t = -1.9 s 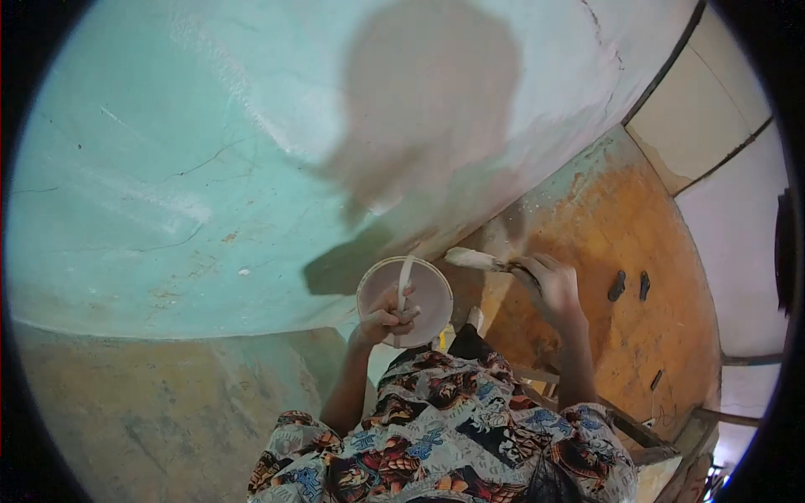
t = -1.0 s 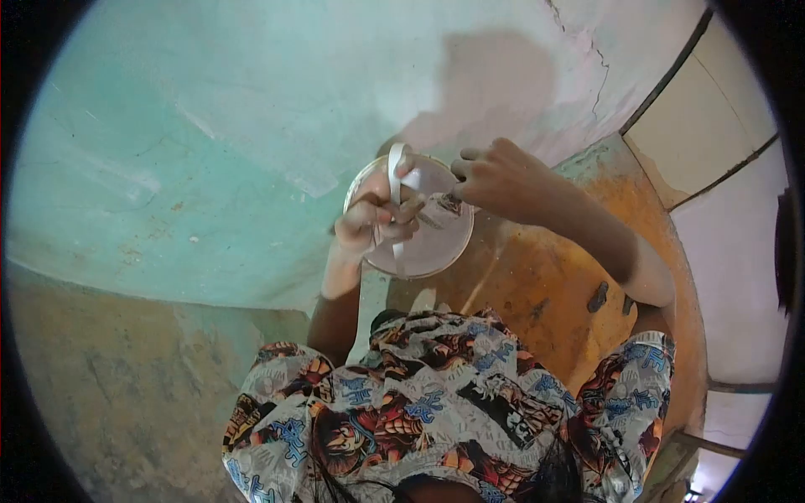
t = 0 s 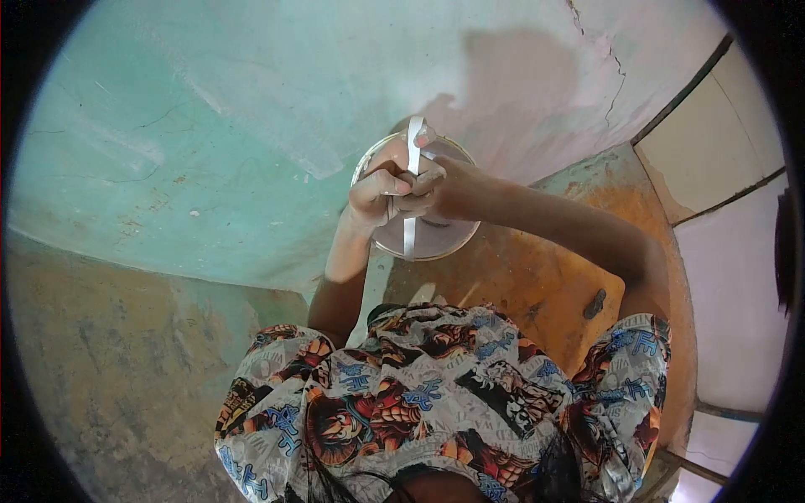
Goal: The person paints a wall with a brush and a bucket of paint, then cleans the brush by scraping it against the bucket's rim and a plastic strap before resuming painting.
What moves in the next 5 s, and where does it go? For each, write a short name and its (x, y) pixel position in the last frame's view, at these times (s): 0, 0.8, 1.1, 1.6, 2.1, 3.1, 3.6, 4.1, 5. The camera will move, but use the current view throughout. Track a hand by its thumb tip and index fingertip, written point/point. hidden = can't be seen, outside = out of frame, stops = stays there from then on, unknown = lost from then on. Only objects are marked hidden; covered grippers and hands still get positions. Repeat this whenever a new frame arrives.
white plastic paint bucket: (415, 196) (409, 197) (408, 193) (416, 191) (423, 188) (423, 193) (425, 192) (430, 193) (450, 197)
wide paintbrush with dark handle: hidden (464, 183) (475, 182) (489, 177) (501, 172) (492, 207) (489, 221) (497, 213) (484, 236)
left hand: (404, 187)/(421, 148) (393, 189)/(420, 147) (390, 180)/(420, 142) (394, 174)/(425, 135) (401, 174)/(433, 136) (398, 182)/(419, 163) (406, 182)/(432, 152) (409, 181)/(436, 153) (430, 189)/(448, 172)
right hand: (423, 203)/(406, 210) (514, 188)/(498, 176) (535, 191)/(515, 176) (551, 197)/(535, 174) (561, 198)/(548, 173) (534, 224)/(529, 212) (526, 238)/(519, 220) (524, 237)/(522, 222) (509, 254)/(513, 243)

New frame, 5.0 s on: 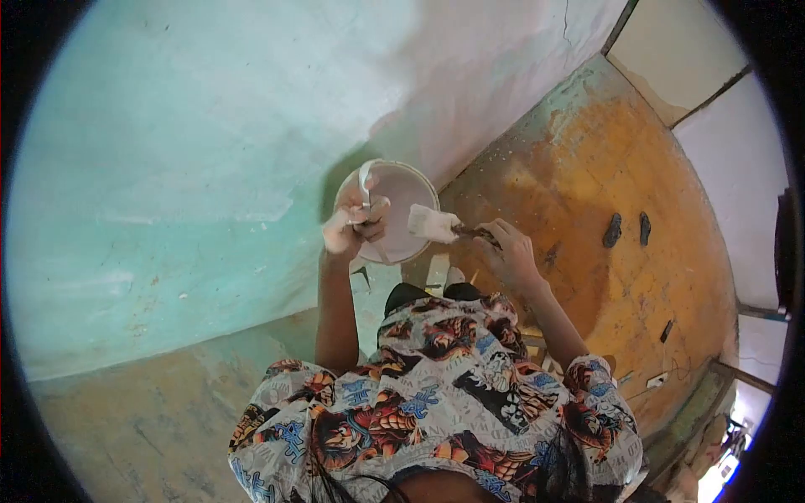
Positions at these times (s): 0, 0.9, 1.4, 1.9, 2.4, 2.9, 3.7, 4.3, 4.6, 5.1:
white plastic paint bucket: (387, 211) (426, 238) (419, 241) (417, 232) (415, 236) (422, 249) (418, 261) stops
wide paintbrush with dark handle: (450, 228) (434, 188) (404, 151) (397, 137) (399, 146) (407, 174) (430, 223) (426, 226) (424, 220) (422, 201)
left hand: (360, 213)/(378, 182) (418, 258)/(423, 253) (423, 258)/(426, 255) (416, 255)/(423, 248) (412, 261)/(422, 254) (418, 275)/(422, 271) (407, 290)/(410, 286) (406, 282)/(407, 279) (404, 283)/(403, 279) (407, 284)/(413, 279)
right hand: (483, 240)/(485, 225) (452, 202)/(453, 198) (424, 161)/(422, 161) (413, 148)/(413, 147) (415, 157)/(417, 155) (418, 183)/(420, 181) (438, 231)/(438, 233) (429, 231)/(435, 234) (426, 226)/(429, 230) (428, 210)/(430, 216)

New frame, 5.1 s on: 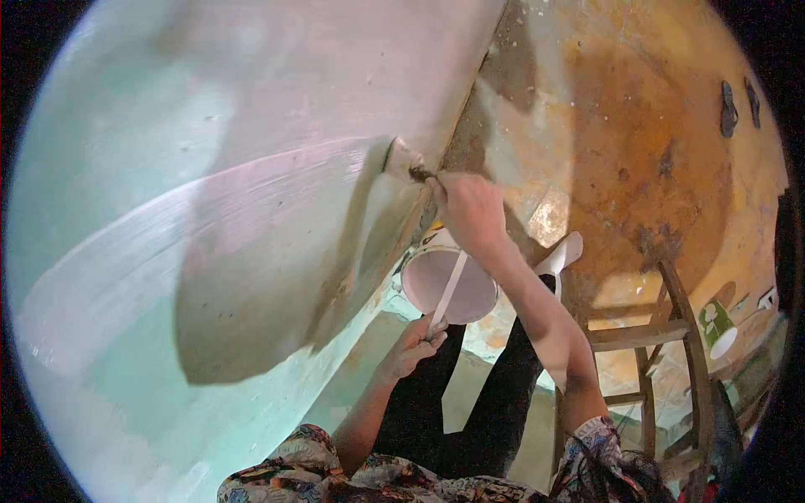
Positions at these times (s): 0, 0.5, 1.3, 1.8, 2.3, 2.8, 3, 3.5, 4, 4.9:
white plastic paint bucket: (450, 277) (468, 281) (447, 252) (452, 243) (450, 251) (451, 257) (455, 259) (448, 253) (452, 239) (439, 247)
wide paintbrush with dark handle: (414, 169) (156, 442) (441, 150) (467, 146) (430, 159) (218, 315) (150, 409) (375, 157) (461, 136) (279, 249)
left hand: (437, 347)/(449, 324) (438, 370)/(457, 341) (436, 328)/(442, 312) (438, 320)/(431, 310) (439, 322)/(437, 309) (437, 339)/(440, 322) (440, 339)/(441, 322) (441, 323)/(446, 308) (444, 307)/(441, 304) (418, 325)/(422, 309)
right hand: (433, 186)/(445, 191) (236, 463)/(226, 434) (462, 167)/(462, 160) (472, 156)/(481, 156) (447, 170)/(454, 176) (282, 359)/(277, 318) (221, 426)/(201, 391) (420, 176)/(417, 162) (474, 146)/(481, 147) (328, 271)/(320, 240)

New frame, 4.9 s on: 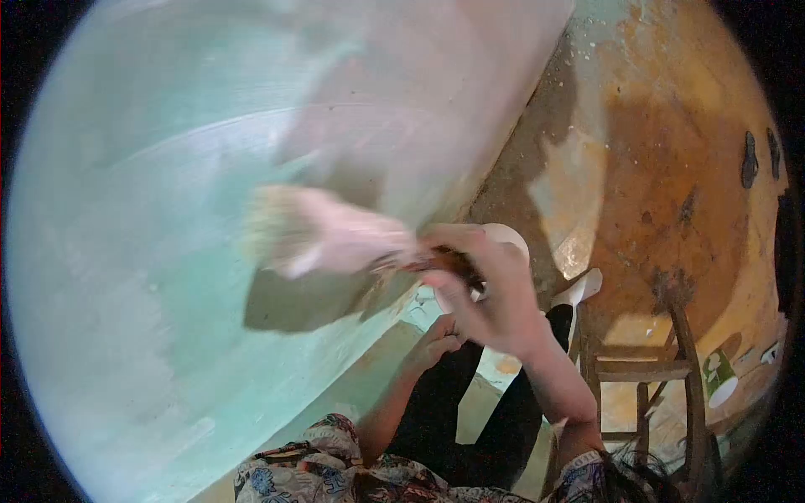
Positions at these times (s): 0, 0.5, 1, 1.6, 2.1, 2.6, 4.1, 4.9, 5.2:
white plastic paint bucket: (484, 267) (488, 274) (480, 272) (480, 265) (481, 273) (484, 272) (439, 479) (455, 489) (482, 460)
wide paintbrush with dark handle: (377, 245) (407, 208) (491, 183) (491, 185) (379, 245) (438, 200) (681, 350) (461, 330) (484, 289)
left hand: (456, 339)/(461, 324) (462, 345)/(463, 334) (468, 334)/(467, 330) (460, 342)/(461, 330) (453, 352)/(462, 329) (466, 340)/(469, 329) (423, 501)/(431, 476) outside/(438, 484) outside/(457, 478)
right hand: (425, 273)/(424, 243) (441, 226)/(440, 209) (505, 196)/(505, 190) (498, 199)/(502, 200) (428, 289)/(428, 268) (465, 217)/(463, 201) (683, 369)/(669, 376) (502, 363)/(501, 330) (518, 318)/(513, 288)

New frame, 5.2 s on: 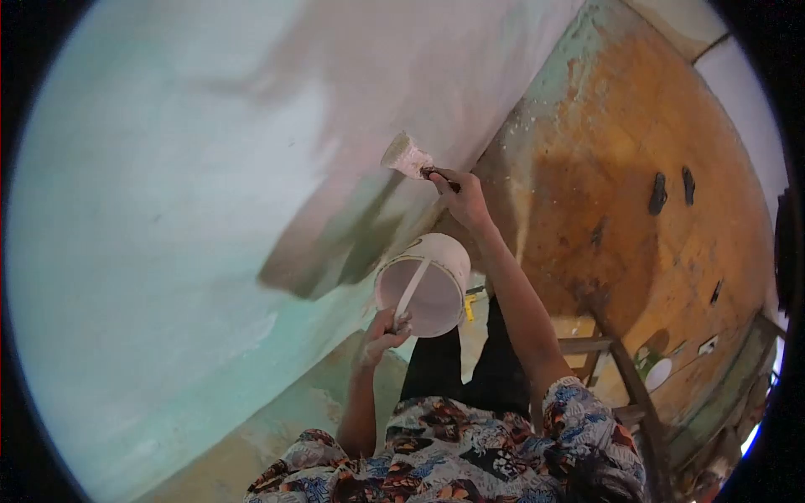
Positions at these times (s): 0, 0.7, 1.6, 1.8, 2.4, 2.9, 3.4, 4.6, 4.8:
white plastic paint bucket: (423, 285) (428, 243) (468, 285) (486, 370) (395, 488) outside outside (423, 397) (433, 389)
wide paintbrush with dark handle: (420, 166) (448, 155) (571, 268) (641, 259) (483, 442) hidden hidden (551, 424) (557, 421)
left hand: (399, 338)/(406, 318) (407, 321)/(397, 310) (431, 361)/(433, 331) (424, 445)/(444, 374) (367, 489)/(392, 482) outside outside (402, 395)/(427, 359) (417, 391)/(450, 350)
right hand: (435, 177)/(433, 172) (457, 163)/(458, 164) (576, 284)/(572, 283) (653, 286)/(646, 278) (569, 441)/(548, 448) (459, 338)/(427, 349) (452, 294)/(426, 298) (618, 440)/(604, 443) (625, 438)/(614, 445)

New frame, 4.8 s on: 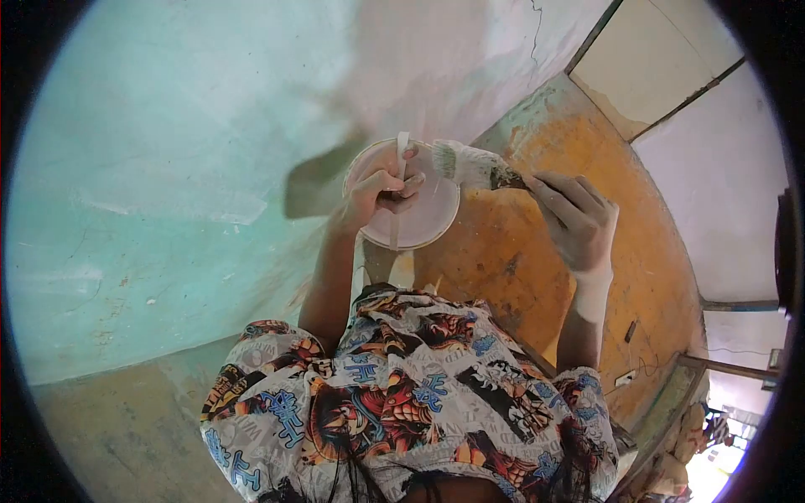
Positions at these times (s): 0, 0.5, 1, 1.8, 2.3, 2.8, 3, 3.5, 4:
white plastic paint bucket: (401, 194) (406, 192) (393, 189) (403, 187) (410, 191) (401, 215) (401, 217) (422, 226) (433, 234)
wide paintbrush with dark handle: (492, 172) (502, 171) (467, 208) (472, 218) (469, 232) (441, 259) (440, 259) (458, 263) (482, 275)
left hand: (393, 182)/(418, 157) (401, 180)/(426, 150) (394, 182)/(421, 152) (400, 178)/(426, 154) (406, 188)/(428, 165) (391, 218)/(393, 209) (387, 219)/(393, 204) (415, 229)/(418, 220) (434, 253)/(434, 249)
right hand: (546, 198)/(535, 179) (557, 202)/(550, 182) (508, 230)/(499, 218) (506, 241)/(506, 225) (491, 254)/(490, 243) (459, 273)/(461, 267) (459, 269)/(462, 260) (473, 279)/(479, 269) (488, 289)/(491, 285)

